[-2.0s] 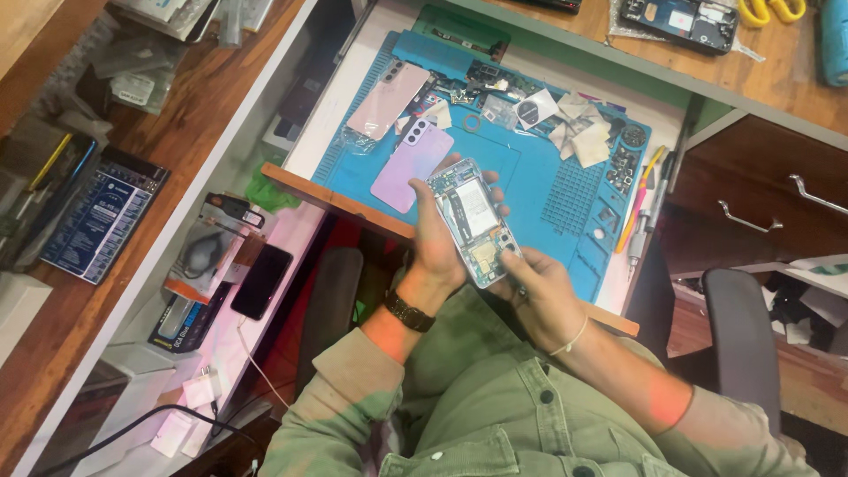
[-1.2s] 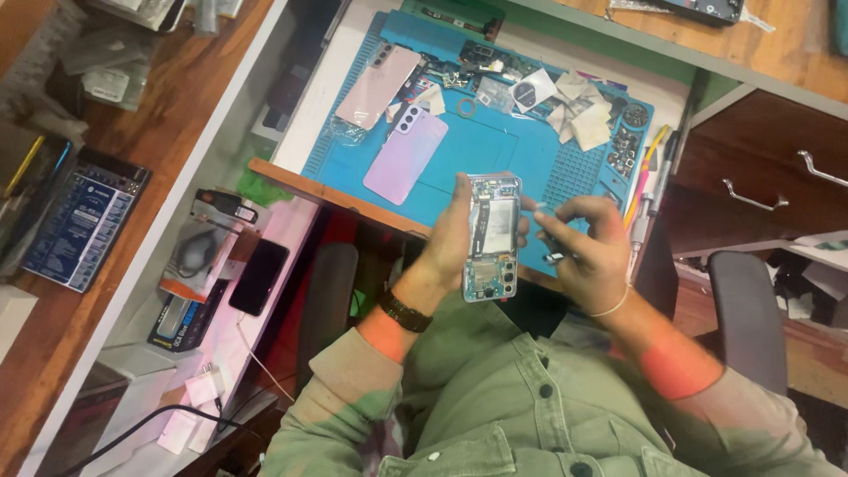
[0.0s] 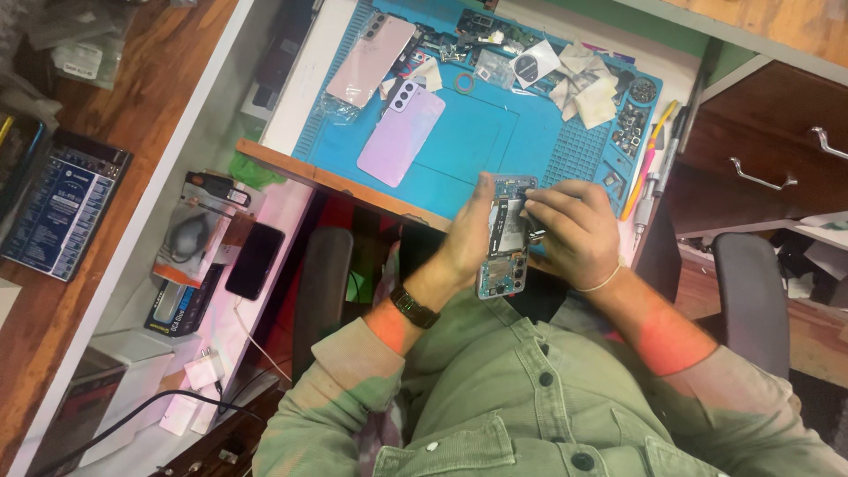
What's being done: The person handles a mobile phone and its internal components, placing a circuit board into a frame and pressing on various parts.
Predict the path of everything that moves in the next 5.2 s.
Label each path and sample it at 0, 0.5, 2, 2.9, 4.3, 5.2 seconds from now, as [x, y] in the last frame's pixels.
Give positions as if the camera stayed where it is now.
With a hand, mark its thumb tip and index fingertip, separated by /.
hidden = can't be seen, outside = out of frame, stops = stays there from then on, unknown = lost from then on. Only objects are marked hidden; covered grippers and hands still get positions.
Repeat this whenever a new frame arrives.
right hand: [528, 223]/[531, 202] [530, 226]/[532, 203] [529, 237]/[528, 205] [527, 221]/[529, 207] [540, 204]/[539, 177] [543, 205]/[537, 186]

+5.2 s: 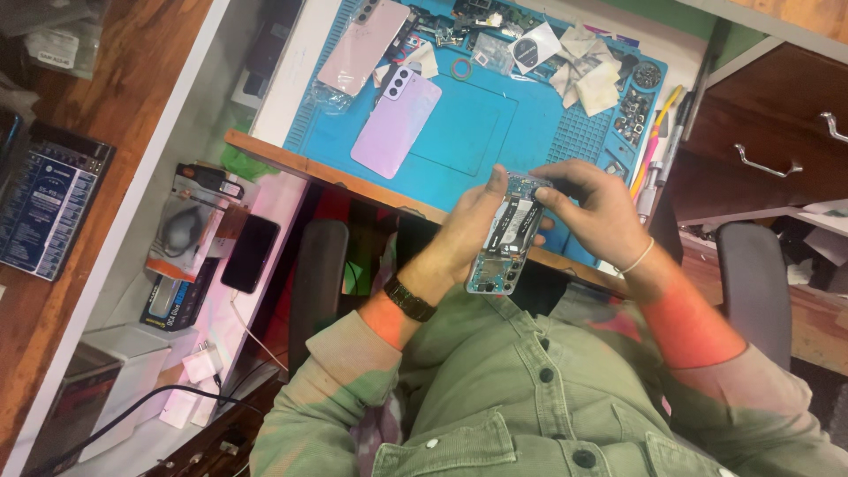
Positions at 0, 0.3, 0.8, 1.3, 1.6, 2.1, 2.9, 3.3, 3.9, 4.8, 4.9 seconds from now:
left hand: [495, 166]/[537, 188] [494, 166]/[539, 188] [495, 166]/[539, 188] [497, 166]/[541, 190] [497, 166]/[540, 191] [532, 220]/[539, 195] stops

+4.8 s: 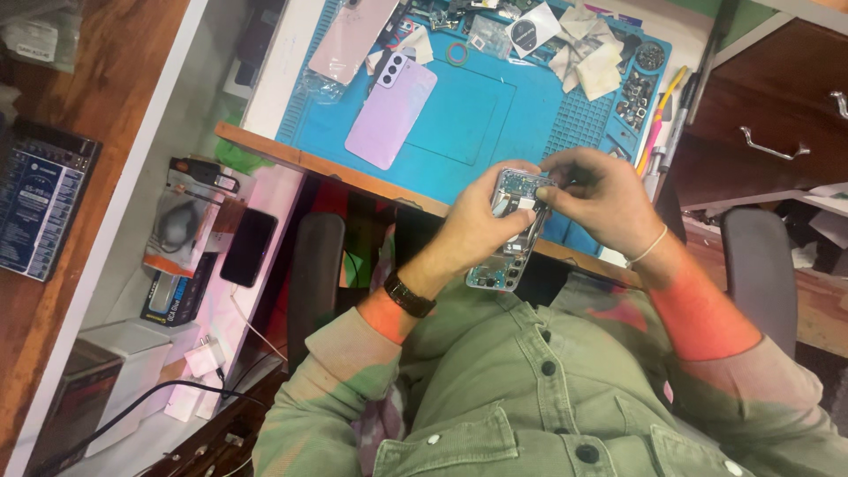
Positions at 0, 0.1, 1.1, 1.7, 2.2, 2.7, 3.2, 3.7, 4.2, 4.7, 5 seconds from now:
opened smartphone with exposed internals: [507, 231] [507, 231] [504, 232] [506, 232] [505, 233] [505, 233] [504, 232] [475, 178] [546, 214] [532, 208] [533, 201]
narrow black flex circuit strip: [538, 209] [538, 210] [537, 209] [538, 211] [537, 211] [538, 211] [538, 211] [532, 218] [526, 224] hidden hidden
left hand: [530, 215]/[535, 172] [530, 215]/[536, 172] [528, 215]/[532, 174] [530, 216]/[533, 173] [530, 215]/[533, 174] [530, 214]/[533, 174] [528, 215]/[531, 176] [475, 157]/[448, 118] [509, 187]/[536, 187] [528, 200]/[539, 177] [529, 197]/[536, 172]
right hand: [542, 195]/[540, 170] [541, 196]/[540, 170] [542, 196]/[546, 161] [542, 197]/[542, 163] [542, 199]/[548, 154] [547, 201]/[555, 150] [542, 199]/[552, 144] [519, 215]/[530, 159] [573, 167]/[594, 118] [553, 179]/[557, 139] [547, 187]/[553, 131]

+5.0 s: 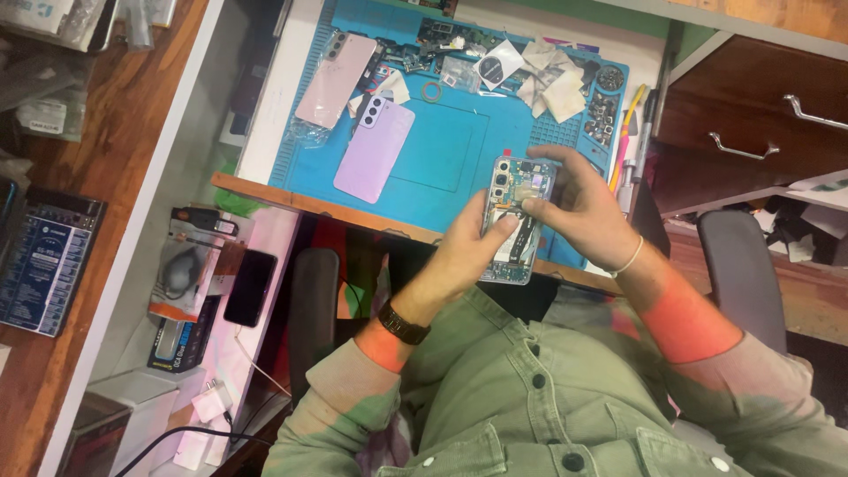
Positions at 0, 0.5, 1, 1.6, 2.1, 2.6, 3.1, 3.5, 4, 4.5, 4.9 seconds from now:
left hand: [512, 216]/[517, 192] [514, 216]/[514, 191] [514, 218]/[515, 197] [508, 211]/[507, 206] [508, 215]/[512, 200] [500, 210]/[515, 199] [494, 201]/[517, 198] [497, 201]/[504, 204] [499, 202]/[506, 199] stops

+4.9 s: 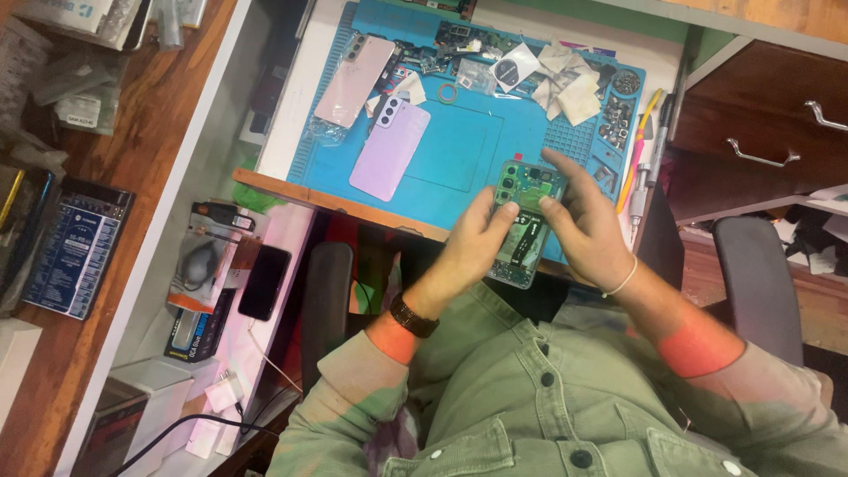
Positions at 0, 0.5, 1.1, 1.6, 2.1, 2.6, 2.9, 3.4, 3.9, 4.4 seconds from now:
opened smartphone with exposed internals: [522, 224] [524, 225] [525, 229] [529, 228] [523, 189] [515, 211] [518, 215] [518, 221] [513, 214] [509, 214]
left hand: [513, 204]/[521, 199] [513, 204]/[525, 197] [510, 211]/[521, 197] [513, 216]/[522, 203] [492, 196]/[505, 180] [506, 202]/[474, 149] [510, 207]/[497, 177] [514, 211]/[504, 191] [522, 223]/[510, 182] [522, 223]/[509, 178]
right hand: [544, 203]/[545, 154] [546, 204]/[548, 152] [547, 216]/[551, 164] [548, 226]/[564, 170] [507, 239]/[534, 170] [536, 223]/[501, 202] [536, 211]/[503, 206] [534, 216]/[508, 214] [538, 227]/[516, 208] [537, 226]/[514, 212]

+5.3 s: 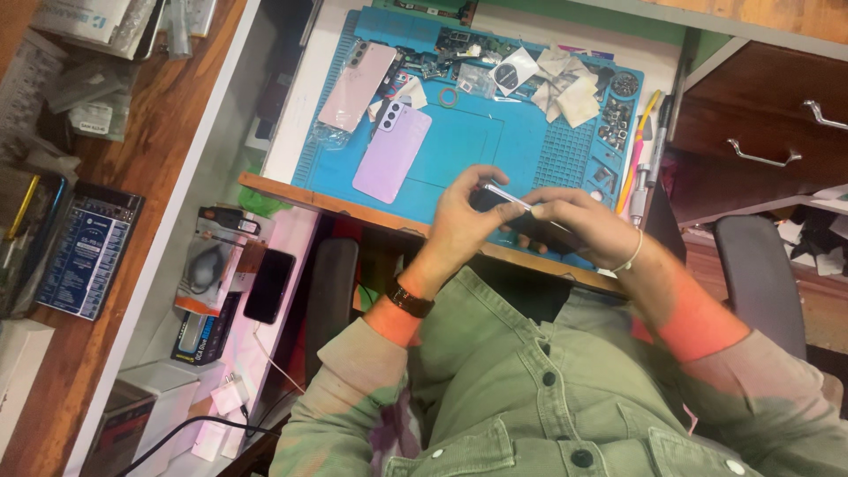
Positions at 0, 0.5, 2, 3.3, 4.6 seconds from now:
opened smartphone with exposed internals: [527, 216] [534, 229] [534, 229] [518, 201] [510, 168]
left hand: [522, 207]/[507, 180] [543, 239]/[513, 202] [544, 240]/[521, 208] [504, 183]/[468, 142] [480, 170]/[482, 157]
right hand: [539, 211]/[516, 219] [560, 241]/[524, 223] [556, 244]/[523, 221] [536, 212]/[530, 200] [538, 183]/[513, 180]

